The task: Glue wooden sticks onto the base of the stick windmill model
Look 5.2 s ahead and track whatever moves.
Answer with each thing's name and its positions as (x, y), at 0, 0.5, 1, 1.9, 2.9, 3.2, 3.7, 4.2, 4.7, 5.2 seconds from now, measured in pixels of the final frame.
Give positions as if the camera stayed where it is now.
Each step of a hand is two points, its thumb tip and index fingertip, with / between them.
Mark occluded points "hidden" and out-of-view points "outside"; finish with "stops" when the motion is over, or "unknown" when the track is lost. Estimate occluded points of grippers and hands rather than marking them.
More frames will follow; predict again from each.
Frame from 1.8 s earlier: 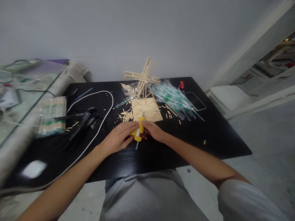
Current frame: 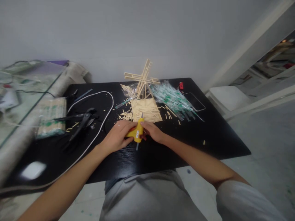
yellow hot glue gun: (138, 130) (138, 130) (139, 131) (136, 134) (135, 135) (135, 134) (135, 134) (136, 131) (131, 123) (121, 117)
left hand: (132, 135)/(139, 123) (133, 135)/(140, 125) (133, 135)/(140, 124) (132, 129)/(134, 127) (127, 122)/(128, 116) (129, 129)/(135, 122) (131, 133)/(137, 125) (129, 136)/(134, 128) (126, 131)/(128, 122) (124, 119)/(126, 123)
right hand: (139, 121)/(139, 131) (138, 122)/(138, 131) (139, 122)/(138, 130) (136, 128)/(135, 134) (136, 127)/(136, 134) (135, 128)/(136, 133) (134, 128)/(134, 133) (137, 122)/(138, 130) (139, 121)/(137, 128) (136, 125)/(134, 128)

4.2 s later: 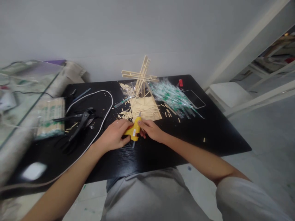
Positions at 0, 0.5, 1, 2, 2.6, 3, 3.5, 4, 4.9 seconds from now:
yellow hot glue gun: (135, 130) (130, 122) (119, 116) (124, 117) (120, 118) (120, 118) (123, 122) (120, 119) (120, 117)
left hand: (128, 135)/(134, 127) (125, 130)/(127, 121) (122, 118)/(125, 122) (125, 119)/(129, 124) (124, 119)/(126, 124) (125, 120)/(126, 125) (128, 125)/(124, 127) (125, 122)/(124, 127) (123, 121)/(122, 127)
right hand: (136, 121)/(137, 129) (138, 120)/(136, 127) (135, 124)/(133, 127) (136, 122)/(133, 131) (138, 122)/(136, 124) (141, 118)/(144, 120) (140, 120)/(139, 125) (141, 117)/(140, 119) (144, 121)/(142, 121)

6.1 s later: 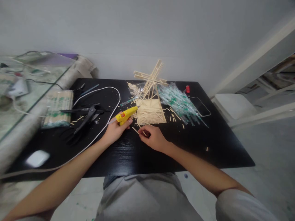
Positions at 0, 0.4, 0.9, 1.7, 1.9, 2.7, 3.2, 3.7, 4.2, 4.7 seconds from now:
yellow hot glue gun: (126, 115) (126, 116) (125, 117) (128, 119) (127, 118) (132, 122) (134, 123) (132, 122) (128, 119) (128, 119)
short wooden stick: (144, 132) (143, 132) (143, 133) (140, 135) stops
left hand: (133, 120)/(130, 120) (136, 123)/(131, 121) (136, 125)/(131, 122) (137, 131)/(134, 127) (137, 130)/(133, 125) (137, 132)/(134, 124) (137, 134)/(135, 126) (136, 128)/(135, 124) (135, 122)/(130, 122) (135, 123)/(131, 122)
right hand: (141, 135)/(139, 134) (139, 136)/(138, 132) (143, 141)/(140, 135) (139, 142)/(136, 133) (139, 142)/(136, 131) (138, 142)/(137, 138) (136, 144)/(136, 140) (137, 142)/(137, 136) (150, 123)/(147, 125) (149, 125)/(147, 126)

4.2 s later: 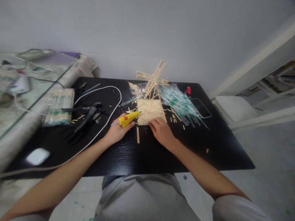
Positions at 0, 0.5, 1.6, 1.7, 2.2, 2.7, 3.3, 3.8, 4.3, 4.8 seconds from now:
yellow hot glue gun: (129, 118) (129, 119) (131, 121) (132, 121) (131, 120) (131, 120) (132, 121) (133, 122) stops
left hand: (135, 122)/(130, 122) (135, 122)/(131, 122) (137, 130)/(133, 124) (137, 130)/(132, 124) (138, 129)/(133, 122) (138, 130)/(132, 123) (138, 132)/(134, 123) (138, 133)/(136, 124) stops
right hand: (150, 124)/(148, 126) (150, 125)/(147, 126) (143, 137)/(138, 132) (142, 138)/(138, 132) (141, 139)/(138, 132) (140, 142)/(138, 136) (142, 145)/(140, 135) (137, 147)/(135, 137) (133, 145)/(135, 138) (134, 143)/(134, 140)

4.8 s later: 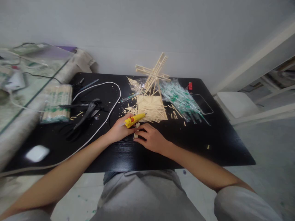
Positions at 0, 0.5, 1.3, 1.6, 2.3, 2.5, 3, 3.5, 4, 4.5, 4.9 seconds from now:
yellow hot glue gun: (134, 120) (134, 119) (135, 120) (135, 120) (135, 120) (134, 120) (134, 119) (129, 116) (129, 116) (130, 116) (131, 118)
left hand: (137, 129)/(136, 121) (137, 128)/(136, 121) (137, 129)/(135, 123) (136, 129)/(135, 123) (135, 128)/(135, 122) (136, 128)/(135, 121) (136, 128)/(135, 121) (134, 121)/(131, 118) (134, 120)/(130, 119) (134, 124)/(131, 119) (133, 127)/(132, 120)
right hand: (134, 140)/(135, 137) (134, 140)/(134, 138) (134, 141)/(135, 140) (135, 141)/(135, 140) (135, 140)/(136, 140) (135, 139)/(135, 140) (134, 141)/(135, 139) (150, 122)/(146, 121) (148, 124)/(146, 124) (141, 136)/(139, 135) (140, 137)/(139, 132)

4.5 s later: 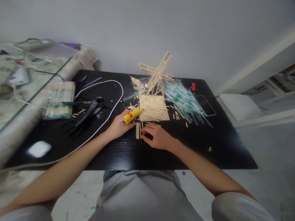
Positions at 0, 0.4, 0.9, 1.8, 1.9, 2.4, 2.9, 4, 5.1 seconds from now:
left hand: (136, 123)/(133, 118) (134, 126)/(134, 119) (135, 126)/(135, 119) (136, 126)/(135, 119) (135, 126)/(135, 120) (135, 126)/(133, 121) (135, 121)/(131, 118) (136, 126)/(132, 121) (137, 129)/(134, 124)
right hand: (142, 135)/(140, 134) (142, 137)/(140, 131) (141, 139)/(140, 133) (140, 138)/(140, 134) (140, 138)/(141, 135) (139, 150)/(143, 147) (155, 117)/(156, 120) (144, 134)/(140, 135) (139, 139)/(138, 134)

